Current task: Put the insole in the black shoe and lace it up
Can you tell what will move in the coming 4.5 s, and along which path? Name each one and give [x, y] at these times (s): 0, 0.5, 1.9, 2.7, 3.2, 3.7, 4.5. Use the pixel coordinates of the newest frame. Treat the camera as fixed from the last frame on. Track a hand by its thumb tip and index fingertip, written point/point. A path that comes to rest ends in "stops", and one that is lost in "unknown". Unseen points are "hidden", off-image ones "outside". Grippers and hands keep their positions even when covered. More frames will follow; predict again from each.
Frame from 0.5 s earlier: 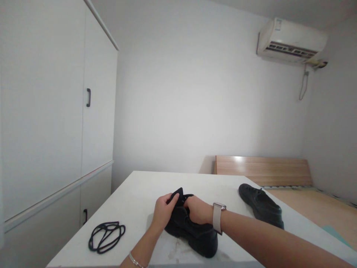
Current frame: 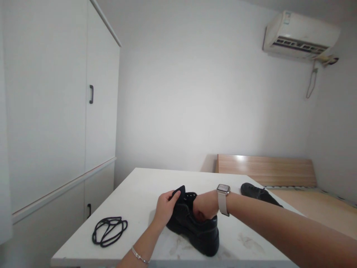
black leather shoe: [192, 229] [191, 234] [185, 229] stops
black shoelace: [109, 231] [109, 231] [147, 248] [162, 204] [162, 196] [164, 191] [165, 188]
left hand: [180, 191]/[182, 200] [181, 189]/[184, 194] [157, 217]/[152, 220] [70, 195]/[66, 191] [60, 193]/[57, 190] unknown

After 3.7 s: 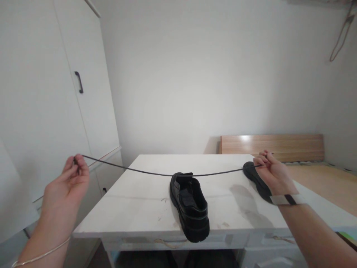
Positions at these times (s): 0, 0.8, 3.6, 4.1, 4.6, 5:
black leather shoe: [190, 205] [190, 205] [190, 205] [185, 192] [185, 184] [182, 152]
black shoelace: [165, 175] [163, 174] [179, 173] [178, 171] [182, 171] [184, 158]
right hand: [266, 151]/[270, 151] [191, 172]/[190, 180] [194, 172]/[192, 176] [192, 174]/[187, 173] [193, 174]/[189, 178] [186, 160]/[186, 161]

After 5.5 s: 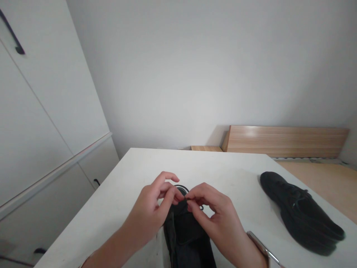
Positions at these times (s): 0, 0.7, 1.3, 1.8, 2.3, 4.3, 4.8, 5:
black leather shoe: [187, 234] [187, 234] [187, 234] [191, 226] hidden [187, 210] stops
black shoelace: [184, 191] [173, 182] [193, 199] [193, 199] hidden [189, 191] [192, 195] [191, 195]
left hand: [175, 186]/[178, 183] [162, 183]/[166, 184] [185, 173]/[182, 170] [199, 231]/[195, 210] unknown
right hand: [191, 201]/[185, 204] [190, 197]/[184, 197] [207, 185]/[205, 181] unknown

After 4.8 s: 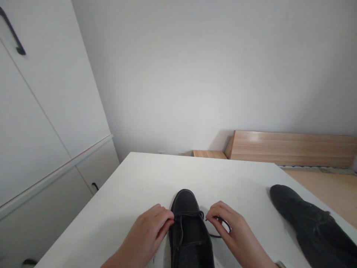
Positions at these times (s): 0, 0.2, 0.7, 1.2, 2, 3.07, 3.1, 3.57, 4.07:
black shoelace: [195, 214] [195, 214] [195, 214] [194, 215] [198, 209] [223, 206] [223, 205] [190, 223] [189, 218]
left hand: [170, 219]/[174, 225] [169, 220]/[174, 225] [174, 221]/[177, 226] [183, 234]/[186, 215] [191, 206]/[196, 213] [216, 207]/[222, 191] [214, 208]/[219, 186] unknown
right hand: [211, 215]/[209, 225] [207, 217]/[205, 226] [206, 218]/[205, 225] [203, 233]/[196, 218] [204, 210]/[200, 215] [228, 198]/[225, 202] [232, 196]/[229, 202] [289, 210]/[296, 232] [255, 215]/[254, 215]

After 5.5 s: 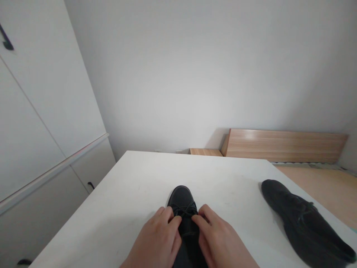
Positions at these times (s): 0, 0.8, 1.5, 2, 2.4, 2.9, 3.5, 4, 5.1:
black leather shoe: [187, 228] [187, 230] [187, 230] [187, 230] [187, 230] [187, 230] [188, 231] [190, 235] [190, 235]
black shoelace: [185, 211] [198, 214] [198, 214] [186, 219] [188, 217] [186, 217] [187, 216] [192, 221] [189, 217]
left hand: [171, 229]/[182, 227] [192, 204]/[199, 207] [200, 215]/[199, 197] [152, 199]/[154, 209] [165, 222]/[175, 224] [166, 229]/[177, 232] [175, 238]/[186, 228] [182, 225]/[190, 231] [195, 222]/[197, 231]
right hand: [206, 234]/[189, 225] [210, 206]/[209, 210] [199, 208]/[197, 211] [233, 202]/[230, 201] [219, 216]/[213, 217] [206, 225]/[197, 224] [205, 239]/[191, 231] [202, 221]/[197, 224] [196, 213]/[194, 216]

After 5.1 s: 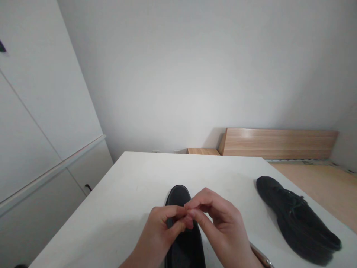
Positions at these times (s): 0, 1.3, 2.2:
black shoelace: [185, 213] [192, 219] [190, 224]
left hand: [190, 217]/[193, 226] [179, 219]/[179, 224] [184, 229]/[188, 230]
right hand: [191, 208]/[188, 211] [207, 220]/[211, 229] [197, 230]/[196, 236]

